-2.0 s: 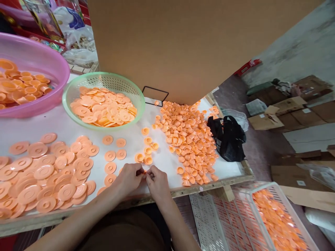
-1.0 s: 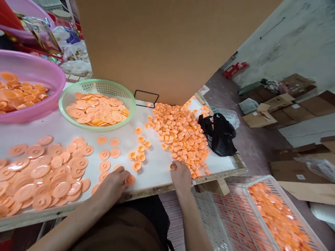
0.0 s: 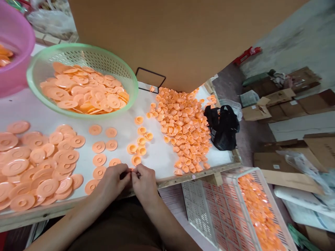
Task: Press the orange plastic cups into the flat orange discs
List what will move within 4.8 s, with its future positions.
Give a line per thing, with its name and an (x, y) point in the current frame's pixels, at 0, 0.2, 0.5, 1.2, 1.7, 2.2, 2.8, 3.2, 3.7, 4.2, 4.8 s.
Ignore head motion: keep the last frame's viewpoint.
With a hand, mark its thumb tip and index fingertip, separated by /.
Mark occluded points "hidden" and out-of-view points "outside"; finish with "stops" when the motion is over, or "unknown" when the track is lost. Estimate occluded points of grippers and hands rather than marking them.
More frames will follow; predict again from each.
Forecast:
small flat orange disc: (111, 132) (111, 132) (111, 132) (111, 132) (111, 132) (111, 132) (111, 132) (111, 132) (119, 139) (118, 137) (117, 141)
small flat orange disc: (111, 145) (111, 145) (111, 145) (128, 170) (128, 169) (128, 166) (129, 164) hidden hidden hidden hidden
small orange cup: (131, 171) (133, 175) (142, 166) hidden hidden hidden hidden hidden hidden hidden hidden
small orange cup: hidden hidden (178, 172) (132, 171) (129, 169) (129, 166) (130, 165) (145, 164) (145, 164) hidden hidden
small orange cup: hidden hidden hidden hidden hidden hidden hidden (166, 141) (133, 134) (123, 138) (123, 139)
left hand: (130, 174)/(128, 181) (131, 172)/(131, 179) (127, 151)/(129, 153) (123, 167)/(123, 173) (124, 168)/(126, 173) (128, 168)/(129, 168) (126, 168)/(125, 168) (131, 157)/(131, 155) (117, 142)/(119, 138) (116, 140)/(121, 136) (118, 138)/(118, 138)
right hand: (135, 173)/(131, 177) (142, 173)/(135, 175) (184, 173)/(177, 167) (136, 169)/(133, 173) (134, 167)/(131, 172) (132, 168)/(129, 173) (132, 168)/(130, 172) (163, 146)/(161, 142) (137, 133)/(135, 134) (124, 136)/(122, 138) (123, 135)/(120, 138)

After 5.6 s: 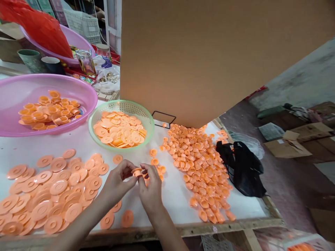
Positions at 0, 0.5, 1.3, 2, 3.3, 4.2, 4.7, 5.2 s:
small flat orange disc: (118, 159) (118, 159) (118, 159) (133, 168) (127, 177) (129, 175) (129, 172) hidden
small flat orange disc: (137, 172) (143, 181) hidden hidden hidden hidden hidden hidden
small orange cup: (138, 172) (143, 183) (145, 190) (145, 190) hidden hidden hidden hidden
small orange cup: hidden hidden (162, 147) (147, 158) hidden (131, 175) (131, 172) (133, 166)
left hand: (138, 176)/(136, 171) (143, 184)/(145, 173) (139, 164)/(141, 164) (130, 172)/(133, 165) (124, 173)/(129, 173) (126, 173)/(129, 177) (130, 174)/(129, 177) (117, 178)/(123, 173)
right hand: (142, 175)/(139, 168) (147, 181)/(143, 176) (166, 146)/(164, 145) (150, 157)/(147, 158) (135, 175)/(132, 177) (136, 174)/(133, 177) (133, 174)/(131, 176) (170, 147)/(168, 147)

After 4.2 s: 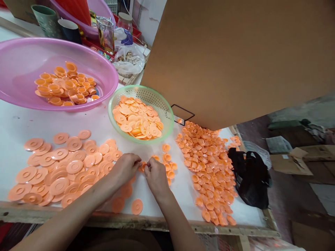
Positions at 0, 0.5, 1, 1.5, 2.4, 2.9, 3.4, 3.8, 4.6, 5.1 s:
small flat orange disc: hidden hidden (130, 166) (141, 175) (141, 172) hidden hidden hidden hidden hidden
small flat orange disc: hidden hidden (130, 180) hidden hidden (133, 163) (135, 177) (136, 189) (148, 164) hidden
small orange cup: (145, 167) (145, 163) (148, 157) (148, 157) (148, 157) (148, 157) (148, 157) (148, 157) hidden hidden
left hand: (140, 164)/(142, 168) (144, 165)/(143, 168) (131, 167)/(137, 163) (137, 173)/(140, 170) (142, 172)/(139, 177) (132, 165)/(136, 161) unknown
right hand: (149, 166)/(147, 168) (146, 165)/(144, 167) (186, 145)/(183, 144) (149, 171)/(146, 174) (142, 170)/(140, 173) (189, 149)/(188, 147) (187, 162)/(188, 155) (147, 191)/(143, 191) (152, 165)/(151, 168) (153, 174)/(151, 173)

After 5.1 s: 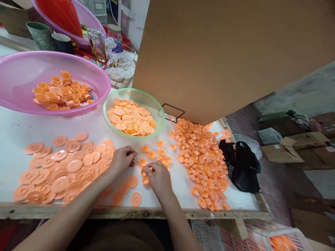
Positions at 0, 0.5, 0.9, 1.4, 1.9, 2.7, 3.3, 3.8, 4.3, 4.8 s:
small flat orange disc: (125, 188) hidden hidden hidden hidden hidden (134, 194) (137, 188) (131, 186) (131, 186)
left hand: (136, 154)/(135, 157) (142, 181)/(144, 178) (126, 172)/(128, 173) (125, 184)/(132, 181) (135, 175)/(137, 178) (135, 175)/(132, 179) (126, 189)/(130, 189) (132, 185)/(135, 185) (132, 156)/(135, 155) (129, 177)/(132, 177)
right hand: (148, 168)/(146, 168) (161, 174)/(160, 175) (139, 183)/(136, 186) (143, 178)/(140, 181) (143, 177)/(139, 182) (160, 172)/(155, 168) (179, 164)/(177, 164) (178, 159)/(177, 158) (178, 159)/(180, 156) (147, 171)/(143, 172)

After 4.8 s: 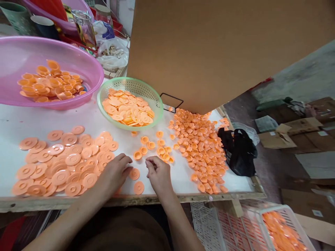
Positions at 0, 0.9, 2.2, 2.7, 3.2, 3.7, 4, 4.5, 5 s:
small flat orange disc: (115, 183) (115, 183) (115, 183) (115, 183) (115, 183) (115, 183) (115, 183) (121, 196) (135, 184)
small flat orange disc: (139, 188) (139, 188) (139, 188) (139, 188) (139, 182) (142, 181) (141, 178) hidden hidden
small orange cup: hidden hidden hidden hidden hidden hidden hidden (186, 157) (171, 181)
left hand: (130, 167)/(134, 167) (129, 160)/(137, 154) (134, 166)/(132, 171) (135, 160)/(134, 158) (137, 181)/(138, 184) (139, 181)/(140, 183) (140, 180)/(136, 186) (121, 180)/(127, 178) (131, 181)/(132, 181)
right hand: (148, 160)/(144, 161) (157, 159)/(155, 160) (134, 175)/(129, 178) (178, 152)/(175, 146) (158, 180)/(155, 181) (146, 181)/(143, 185) (144, 181)/(141, 185) (186, 157)/(186, 153) (168, 183)/(168, 175)

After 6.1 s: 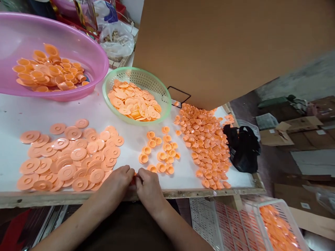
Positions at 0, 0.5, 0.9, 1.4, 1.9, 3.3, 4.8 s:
bunch of assembled orange cups: (160, 153) (160, 153) (160, 153) (157, 157) (159, 158) (53, 69) (53, 69)
bunch of flat orange discs: hidden hidden (100, 155) (100, 155) (100, 155) (100, 155) (131, 168)
left hand: (127, 179)/(130, 183) (131, 176)/(132, 178) (130, 174)/(131, 178) (157, 171)/(165, 148) (162, 163)/(167, 154) (80, 124)/(81, 118) (131, 170)/(129, 147)
right hand: (139, 176)/(138, 183) (139, 177)/(139, 183) (141, 177)/(138, 181) (159, 154)/(164, 141) (167, 151)/(167, 144) (146, 138)/(152, 124) (153, 159)/(156, 145)

